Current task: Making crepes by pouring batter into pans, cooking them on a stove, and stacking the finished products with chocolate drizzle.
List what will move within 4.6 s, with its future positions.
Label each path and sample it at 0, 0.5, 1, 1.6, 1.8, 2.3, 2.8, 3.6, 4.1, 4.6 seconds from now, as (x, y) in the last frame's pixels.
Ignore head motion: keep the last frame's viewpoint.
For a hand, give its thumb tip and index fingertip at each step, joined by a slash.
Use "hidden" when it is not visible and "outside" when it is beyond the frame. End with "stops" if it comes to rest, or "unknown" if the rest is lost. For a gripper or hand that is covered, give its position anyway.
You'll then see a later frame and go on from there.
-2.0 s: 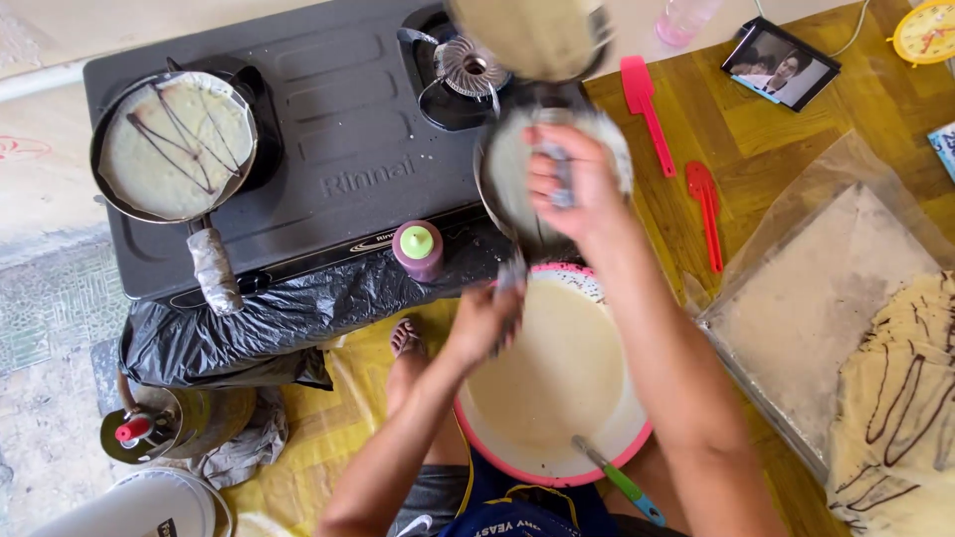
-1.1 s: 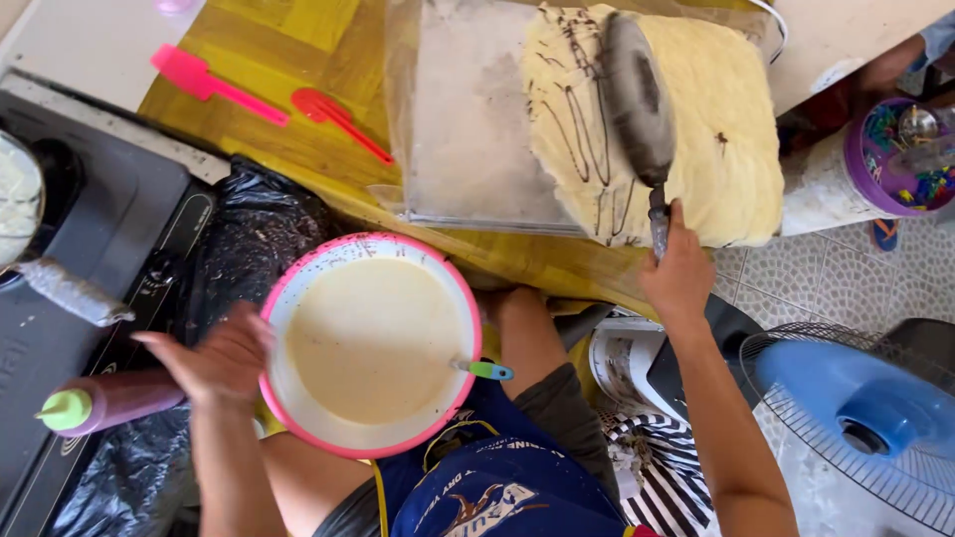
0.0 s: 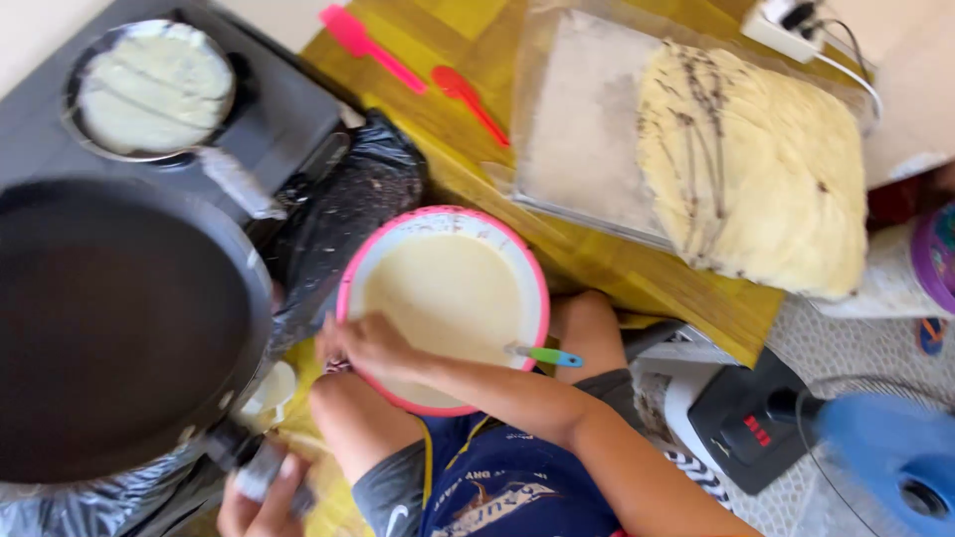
small black frying pan with wrapped handle: (104, 328) (192, 407) (507, 307) (419, 287) (197, 363) (290, 376) (402, 302) (377, 267) (389, 241) (454, 276)
chocolate squeeze bottle with green cap: (263, 293) (307, 298) (587, 307) (530, 277) (331, 260) (244, 272) stops
ladle with green and blue handle: (543, 355) (543, 355) (543, 355) (543, 355) (543, 355) (543, 355) (523, 303) (475, 273) (469, 286) (496, 266)
left hand: (290, 475)/(278, 451) (307, 529)/(313, 534) (492, 415)/(486, 421) (426, 414)/(428, 426) (318, 472)/(322, 487) (345, 499)/(345, 509) (390, 408)/(366, 424) (376, 353)/(382, 376) (428, 357)/(442, 366) (436, 354)/(437, 378)
right hand: (328, 321)/(327, 363) (292, 313)/(308, 251) (555, 323)/(566, 279) (493, 287)/(521, 226) (317, 298)/(326, 219) (418, 314)/(418, 287) (573, 299)/(571, 293) (574, 291)/(545, 269) (584, 310)/(554, 294) (573, 305)/(560, 274)

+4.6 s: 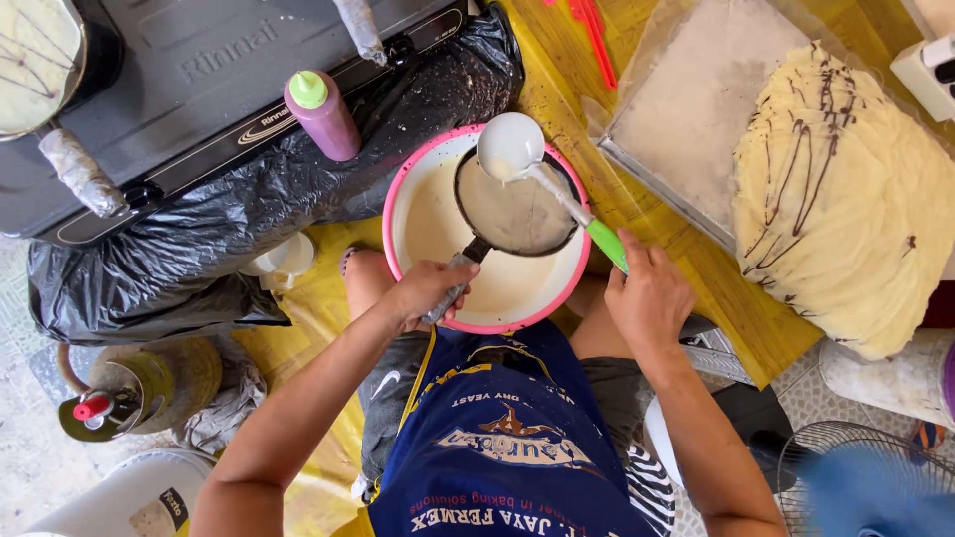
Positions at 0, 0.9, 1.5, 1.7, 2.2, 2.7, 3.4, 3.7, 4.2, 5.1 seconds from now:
small black frying pan with wrapped handle: (518, 200) (490, 201) (486, 219) (486, 215) (449, 209) (199, 21) outside hidden hidden (18, 93)
small black frying pan with wrapped handle: (30, 63) (30, 63) (30, 63) (30, 63) (30, 63) outside (613, 185) (815, 196) (813, 173) (157, 278)
ladle with green and blue handle: (567, 200) (605, 221) (544, 304) (553, 307) (557, 315) (563, 324) stops
crepe with chocolate lines: (28, 61) (28, 61) (28, 61) (28, 61) (28, 61) outside (614, 182) hidden hidden (778, 187)
left hand: (474, 267)/(464, 292) (450, 288)/(424, 296) (412, 287)/(396, 289) (405, 288)/(403, 291) (435, 315)/(421, 320) (226, 206)/(242, 227) (25, 166)/(82, 173) (144, 298)/(229, 329) (333, 311)/(347, 318) (287, 399)/(280, 413)
right hand: (621, 266)/(623, 231) (642, 288)/(653, 259) (572, 333)/(559, 310) (572, 332)/(564, 314) (141, 217)/(167, 206) (16, 48)/outside (661, 341)/(623, 314) (749, 327)/(788, 310) (791, 313)/(842, 282) (314, 157)/(355, 101)

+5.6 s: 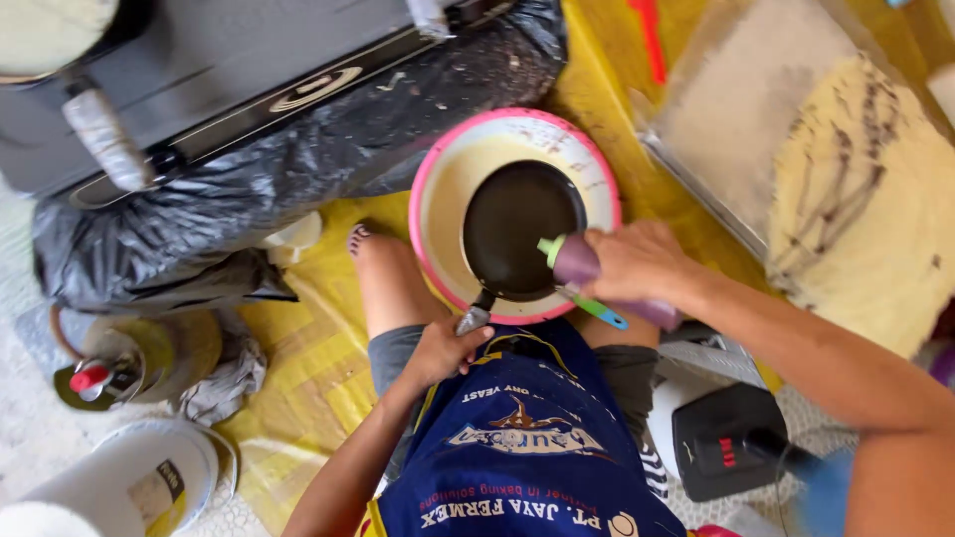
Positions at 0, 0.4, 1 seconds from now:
small black frying pan with wrapped handle: (524, 230) (580, 235) (543, 213)
chocolate squeeze bottle with green cap: (612, 277) (685, 284) (622, 260)
left hand: (492, 331)/(474, 344) (541, 335)/(523, 343) (499, 328)/(482, 339)
right hand: (584, 293)/(593, 248) (654, 284)/(682, 244) (588, 265)/(614, 225)

